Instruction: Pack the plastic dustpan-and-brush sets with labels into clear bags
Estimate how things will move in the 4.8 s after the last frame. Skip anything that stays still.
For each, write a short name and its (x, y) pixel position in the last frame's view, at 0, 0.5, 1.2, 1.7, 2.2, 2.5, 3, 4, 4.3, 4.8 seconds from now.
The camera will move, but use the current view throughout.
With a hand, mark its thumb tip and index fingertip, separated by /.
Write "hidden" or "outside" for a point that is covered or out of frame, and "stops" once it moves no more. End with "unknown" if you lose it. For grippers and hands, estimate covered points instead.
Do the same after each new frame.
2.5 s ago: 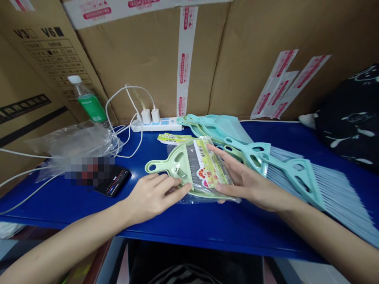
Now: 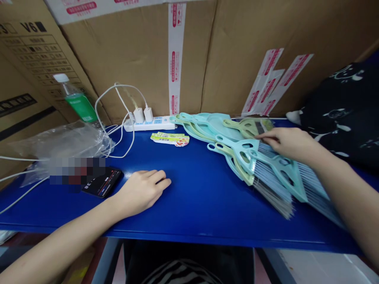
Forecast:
light blue dustpan: (214, 124) (214, 124) (214, 124) (214, 124) (205, 124) (188, 118) (187, 175) (195, 174) (195, 174) (198, 182)
left hand: (163, 183)/(167, 184) (142, 180)/(155, 176) (113, 172)/(120, 165) (132, 175)/(142, 171) (88, 184)/(104, 174) (79, 186)/(93, 172) (80, 183)/(91, 170) (83, 182)/(93, 171) (86, 182)/(98, 172) (119, 188)/(132, 181)
right hand: (262, 135)/(253, 140) (239, 149)/(224, 145) (247, 149)/(238, 149) (232, 136)/(228, 136) (210, 128)/(207, 127) (191, 129)/(185, 127) (191, 196)/(185, 204) (177, 202)/(172, 190) (185, 199)/(178, 190) (275, 183)/(262, 170)

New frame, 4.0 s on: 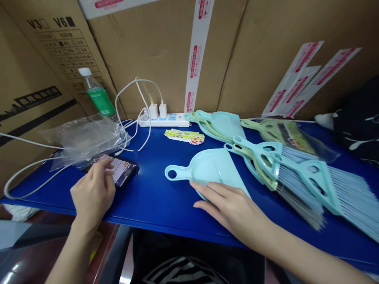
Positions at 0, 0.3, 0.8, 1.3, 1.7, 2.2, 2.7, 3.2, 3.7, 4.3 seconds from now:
light blue dustpan: (214, 172) (214, 172) (216, 181) (216, 181) (216, 181) (216, 181) (216, 181) (216, 181) (220, 189) (220, 189)
light blue hand brush: (329, 187) (329, 187) (329, 187) (335, 200) (311, 173) (228, 165) (246, 170) (235, 177) (222, 183) (218, 182)
left hand: (104, 171)/(113, 161) (107, 171)/(117, 162) (137, 179)/(148, 174) (150, 180)/(160, 177) (149, 178)/(158, 175) (125, 168)/(132, 164) (149, 179)/(156, 177) (168, 175)/(170, 163) (175, 174)/(175, 162) (176, 173)/(194, 170)
right hand: (195, 198)/(189, 186) (205, 196)/(196, 186) (308, 189)/(290, 173) (286, 162)/(278, 160) (276, 162)/(261, 155) (212, 179)/(196, 177) (213, 181)/(201, 179) (199, 180)/(193, 175) (184, 171)/(184, 170) (243, 157)/(237, 146)

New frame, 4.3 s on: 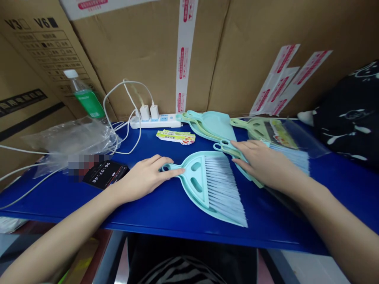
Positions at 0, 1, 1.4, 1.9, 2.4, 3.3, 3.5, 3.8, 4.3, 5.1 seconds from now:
left hand: (166, 174)/(184, 171) (168, 180)/(182, 173) (168, 180)/(183, 173) (167, 181)/(182, 174) (167, 181)/(182, 175) (169, 183)/(180, 176) (168, 183)/(180, 176) (168, 183)/(180, 176) (168, 182)/(181, 176) (165, 182)/(179, 175)
right hand: (231, 155)/(226, 145) (249, 174)/(230, 152) (245, 162)/(227, 151) (242, 171)/(225, 154) (250, 178)/(228, 154) (207, 204)/(190, 177) (206, 203)/(190, 177) (206, 204)/(189, 178) (206, 201)/(190, 176) (202, 204)/(185, 179)

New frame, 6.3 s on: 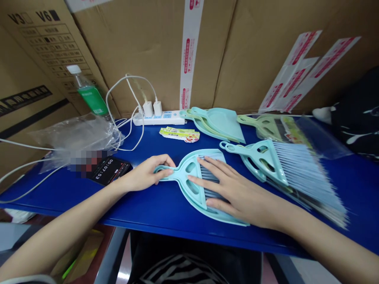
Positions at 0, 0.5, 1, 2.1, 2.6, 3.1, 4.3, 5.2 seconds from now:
light blue dustpan: (208, 186) (197, 183) (195, 185) (189, 191) (199, 194) (198, 190) stops
light blue hand brush: (202, 181) (191, 179) (189, 180) (184, 185) (193, 188) (191, 184) stops
yellow-green paper label: (182, 135) (182, 135) (182, 135) (181, 135) (207, 142) (210, 156) (212, 191) (211, 189)
left hand: (177, 172)/(173, 173) (162, 167)/(163, 172) (150, 171)/(167, 170) (143, 174)/(158, 177) (153, 181)/(169, 177) (155, 174)/(169, 173) stops
right hand: (203, 200)/(186, 178) (207, 191)/(194, 169) (204, 163)/(199, 165) (197, 137)/(198, 143) (214, 144)/(204, 147) (224, 170)/(208, 171) (206, 198)/(196, 166) (207, 188)/(196, 160)

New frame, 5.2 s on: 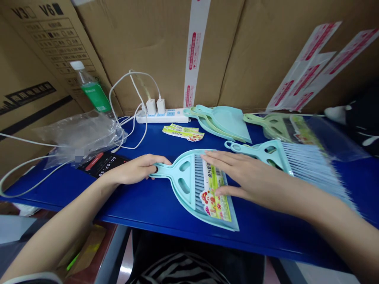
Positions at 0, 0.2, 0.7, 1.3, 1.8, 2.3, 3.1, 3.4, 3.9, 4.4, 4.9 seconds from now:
light blue dustpan: (202, 189) (202, 189) (200, 190) (200, 191) (199, 195) (196, 181) (200, 178) (200, 179) (210, 180) (215, 182) (215, 182)
light blue hand brush: (194, 183) (194, 183) (193, 185) (193, 184) (193, 187) (191, 176) (194, 174) (194, 175) (203, 175) (207, 176) (207, 176)
yellow-green paper label: (216, 189) (215, 189) (214, 190) (214, 191) (216, 196) (212, 181) (217, 180) (217, 180) (222, 178) (226, 180) (225, 179)
clear plastic bag: (83, 134) (83, 134) (83, 134) (83, 134) (83, 134) (83, 134) (80, 136) (84, 137) (138, 144) (145, 154) (149, 156)
left hand: (156, 171)/(171, 172) (157, 171)/(171, 172) (155, 170)/(170, 170) (155, 169)/(170, 169) (162, 171)/(173, 170) (155, 163)/(169, 162) (100, 141)/(101, 136) (96, 137)/(100, 136) (152, 162)/(159, 162) (153, 179)/(164, 189) (157, 183)/(162, 191)
right hand: (211, 188)/(200, 159) (215, 168)/(204, 147) (224, 155)/(206, 147) (223, 153)/(209, 151) (215, 152)/(217, 161) (208, 161)/(203, 148) (211, 161)/(205, 145) (212, 162)/(204, 147) (225, 155)/(215, 141) (226, 162)/(215, 144) (225, 156)/(216, 143)

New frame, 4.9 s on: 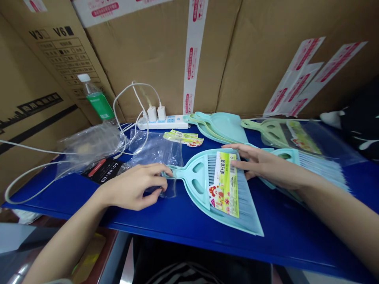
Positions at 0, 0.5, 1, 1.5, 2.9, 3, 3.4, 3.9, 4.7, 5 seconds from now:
light blue dustpan: (216, 187) (227, 185) (227, 181) (216, 185) (209, 184) (209, 184) (209, 183) (209, 183) (209, 184) (208, 176)
light blue hand brush: (208, 181) (218, 179) (218, 174) (208, 180) (201, 178) (202, 178) (202, 177) (201, 177) (200, 178) (200, 170)
yellow-green paper label: (226, 185) (240, 182) (242, 178) (228, 182) (219, 182) (220, 182) (218, 179) (218, 180) (219, 179) (219, 172)
clear plastic bag: (151, 162) (142, 164) (146, 165) (155, 165) (165, 171) (165, 171) (165, 173) (166, 173) (166, 171) (171, 171)
left hand: (159, 189)/(163, 196) (162, 176)/(168, 176) (164, 181)/(173, 180) (167, 180)/(173, 185) (171, 187)/(183, 197) (170, 183)/(183, 189) (167, 173)/(177, 173) (168, 174)/(178, 172) (175, 179)/(184, 164) (170, 171)/(178, 156)
right hand: (224, 161)/(216, 149) (237, 158)/(223, 140) (238, 154)/(227, 135) (228, 159)/(219, 140) (223, 160)/(214, 142) (222, 160)/(214, 143) (220, 160)/(214, 142) (218, 173)/(214, 145) (220, 171)/(217, 139) (219, 166)/(222, 138)

